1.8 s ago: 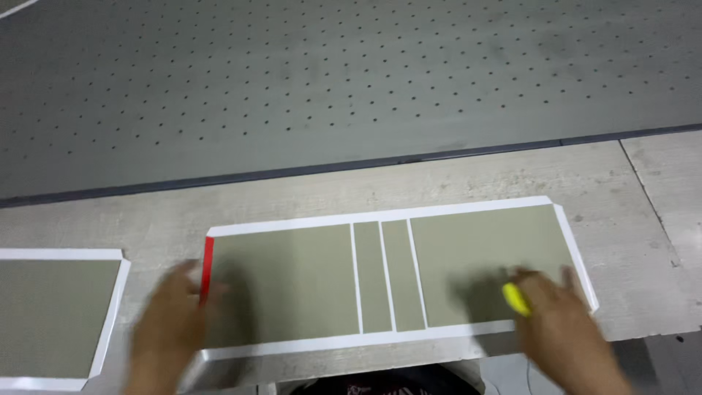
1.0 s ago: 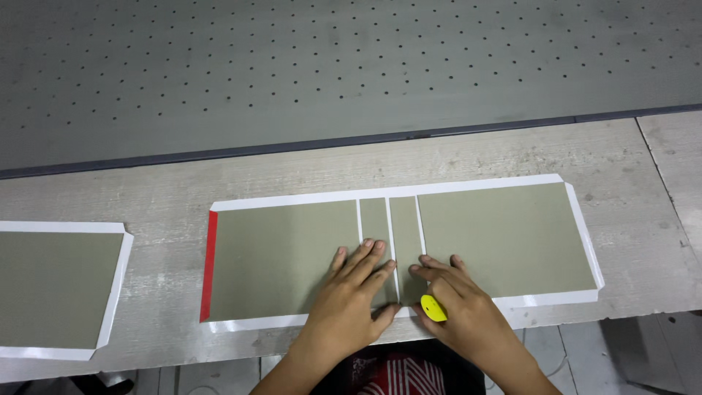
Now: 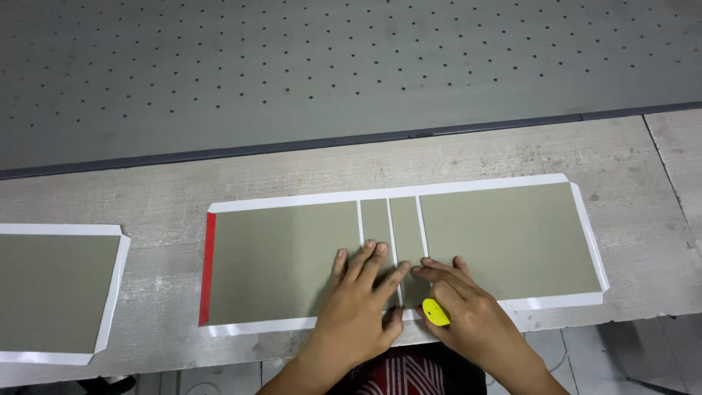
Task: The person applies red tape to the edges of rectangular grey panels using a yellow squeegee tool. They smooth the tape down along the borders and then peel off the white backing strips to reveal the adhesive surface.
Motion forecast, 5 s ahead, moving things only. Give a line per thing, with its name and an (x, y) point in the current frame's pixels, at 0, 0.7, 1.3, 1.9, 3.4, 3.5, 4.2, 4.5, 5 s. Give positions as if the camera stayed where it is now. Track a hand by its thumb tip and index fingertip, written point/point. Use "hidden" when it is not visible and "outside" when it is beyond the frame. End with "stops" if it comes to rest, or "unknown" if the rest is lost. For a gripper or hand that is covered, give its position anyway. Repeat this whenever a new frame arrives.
grey cardboard panel with red and white edges: (395, 255) (400, 259) (387, 258) (387, 258) (381, 261) (380, 264) (384, 269) (386, 281) (380, 273)
yellow plastic squeegee: (435, 312) (460, 311) outside (653, 282) (543, 230) (567, 207) (629, 302) (486, 233) (201, 205)
left hand: (401, 312)/(408, 265) (408, 320)/(410, 265) (560, 351)/(542, 247) (567, 331)/(548, 249) (523, 215)/(542, 193) (526, 197)/(537, 190) (466, 269)/(513, 244) (261, 278)/(237, 245) (256, 271)/(190, 254)
right hand: (420, 311)/(420, 287) (425, 328)/(420, 287) outside (651, 275)/(628, 288) (552, 252)/(547, 253) (566, 221)/(566, 228) (632, 305)/(618, 296) (478, 238)/(470, 240) (195, 221)/(207, 209)

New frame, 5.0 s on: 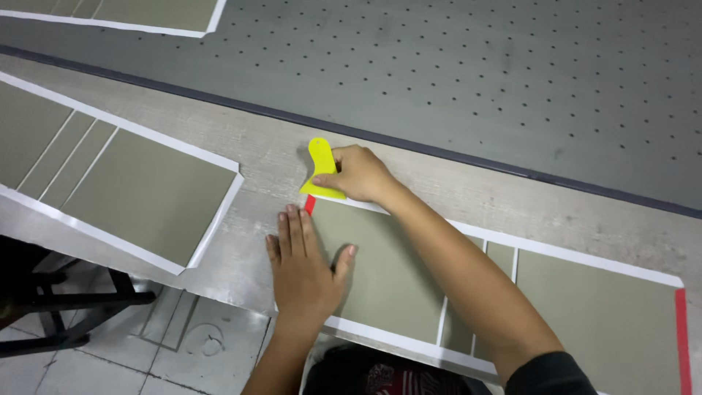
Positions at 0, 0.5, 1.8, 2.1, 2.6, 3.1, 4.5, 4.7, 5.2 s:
grey cardboard panel with red and white edges: (478, 298) (475, 291) (501, 294) (504, 292) (507, 294) (493, 297) (480, 294) stops
yellow plastic squeegee: (322, 170) (311, 172) outside outside outside outside (695, 329) (633, 288) (614, 328)
left hand: (353, 250)/(302, 212) (353, 246)/(302, 209) (604, 297)/(596, 235) (605, 297)/(595, 234) (588, 294)/(614, 225) (599, 304)/(596, 257) (560, 279)/(585, 264) (569, 278)/(582, 267) (571, 271)/(567, 268)
right hand: (314, 183)/(323, 175) (318, 184)/(326, 174) outside outside outside (699, 269)/(694, 278) outside/(682, 322) (633, 301)/(613, 282) (632, 349)/(598, 320)

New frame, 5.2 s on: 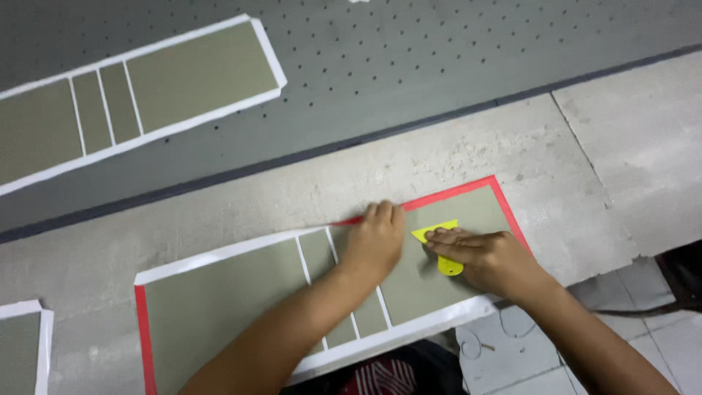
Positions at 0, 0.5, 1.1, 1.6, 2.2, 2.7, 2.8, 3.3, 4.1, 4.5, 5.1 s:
yellow plastic squeegee: (444, 246) (443, 218) (384, 241) (391, 246) (352, 265) (335, 264) (335, 262) (290, 282) (235, 272) (185, 279) (169, 299)
left hand: (394, 218)/(392, 217) (354, 255)/(353, 222) (352, 252)/(349, 225) (308, 260)/(298, 223) (294, 270)/(297, 238) (256, 287)/(246, 248) (247, 295)/(227, 256) (228, 305)/(233, 266) (189, 318)/(174, 283) (167, 330)/(178, 294) (155, 346)/(143, 313)
right hand: (464, 254)/(430, 247) (443, 222)/(425, 218) (399, 253)/(367, 249) (411, 256)/(379, 252) (376, 265)/(340, 265) (358, 274)/(322, 273) (354, 271)/(322, 270) (304, 288)/(291, 287) (246, 274)/(231, 276) (195, 281)/(183, 279) (187, 292)/(166, 296)

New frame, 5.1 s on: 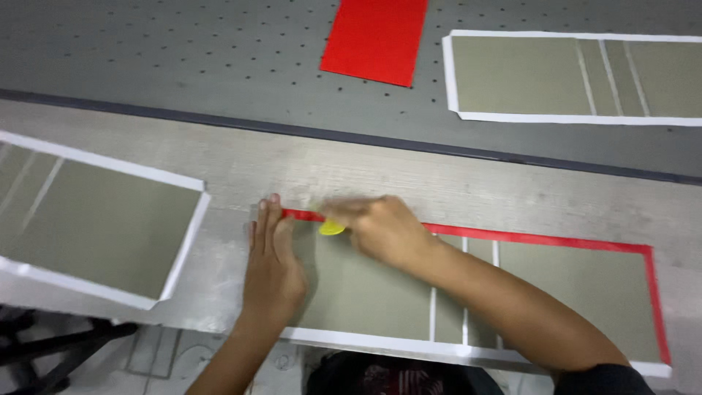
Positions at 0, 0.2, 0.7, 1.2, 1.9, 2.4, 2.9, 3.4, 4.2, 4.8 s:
grey cardboard panel with red and white edges: (463, 290) (464, 285) (452, 280) (448, 279) (446, 277) (471, 280) (530, 108) (465, 248) (475, 258) (469, 256)
yellow plastic squeegee: (331, 224) (402, 293) (543, 246) (574, 273) outside outside outside outside outside (517, 204)
left hand: (288, 258)/(291, 225) (299, 248)/(319, 211) (469, 261)/(471, 217) (460, 259)/(464, 229) (571, 300)/(569, 235) (670, 295)/(650, 261) outside (372, 314)/(366, 302) (519, 316)/(530, 258) (375, 250)/(361, 207)
right hand: (349, 224)/(328, 220) (402, 297)/(384, 290) (556, 258)/(533, 240) (593, 292)/(556, 267) outside outside outside outside outside (499, 217)/(499, 213)

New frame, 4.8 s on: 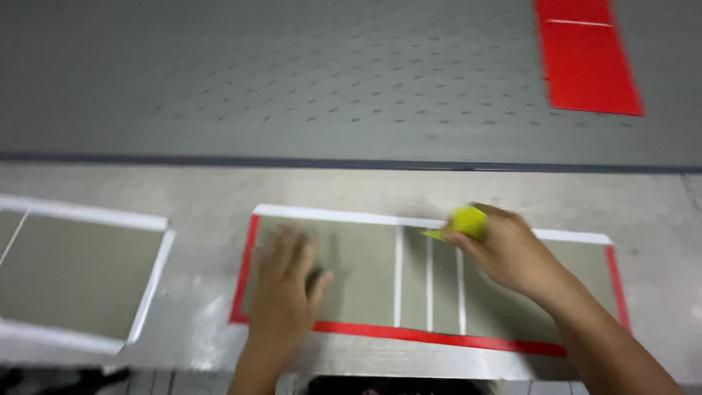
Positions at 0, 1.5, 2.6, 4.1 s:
yellow plastic squeegee: (461, 224) (256, 192) (635, 228) (579, 271)
left hand: (335, 282)/(317, 242) (312, 268)/(265, 234) (540, 270)/(518, 210) (503, 258)/(515, 245)
right hand: (446, 237)/(448, 233) (253, 209)/(269, 188) (623, 243)/(630, 226) (591, 273)/(559, 261)

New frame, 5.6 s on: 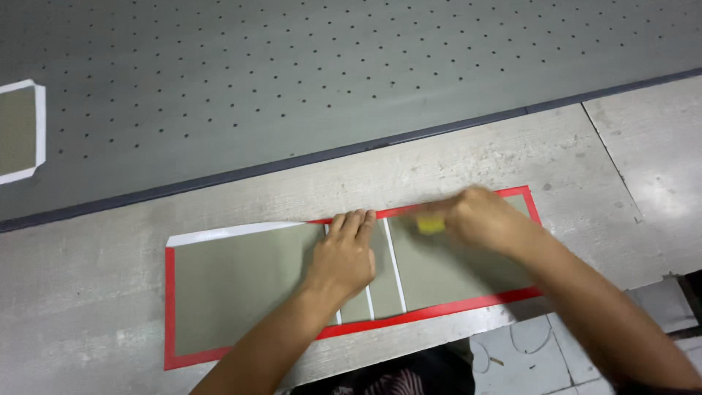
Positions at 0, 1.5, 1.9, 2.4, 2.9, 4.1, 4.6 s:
grey cardboard panel with red and white edges: (360, 270) (360, 270) (357, 274) (362, 264) (350, 277) (353, 283) (356, 280)
yellow plastic squeegee: (430, 223) (339, 247) (327, 243) (263, 269) (240, 234) (559, 181) (528, 296)
left hand: (362, 250)/(370, 218) (287, 258)/(299, 227) (236, 275)/(243, 239) (235, 273)/(241, 242) (231, 299)/(173, 272) (368, 350)/(336, 284) (393, 334)/(381, 273)
right hand: (442, 221)/(406, 216) (362, 251)/(327, 245) (337, 246)/(319, 240) (277, 271)/(270, 267) (252, 232)/(225, 231) (547, 184)/(568, 203) (521, 295)/(538, 307)

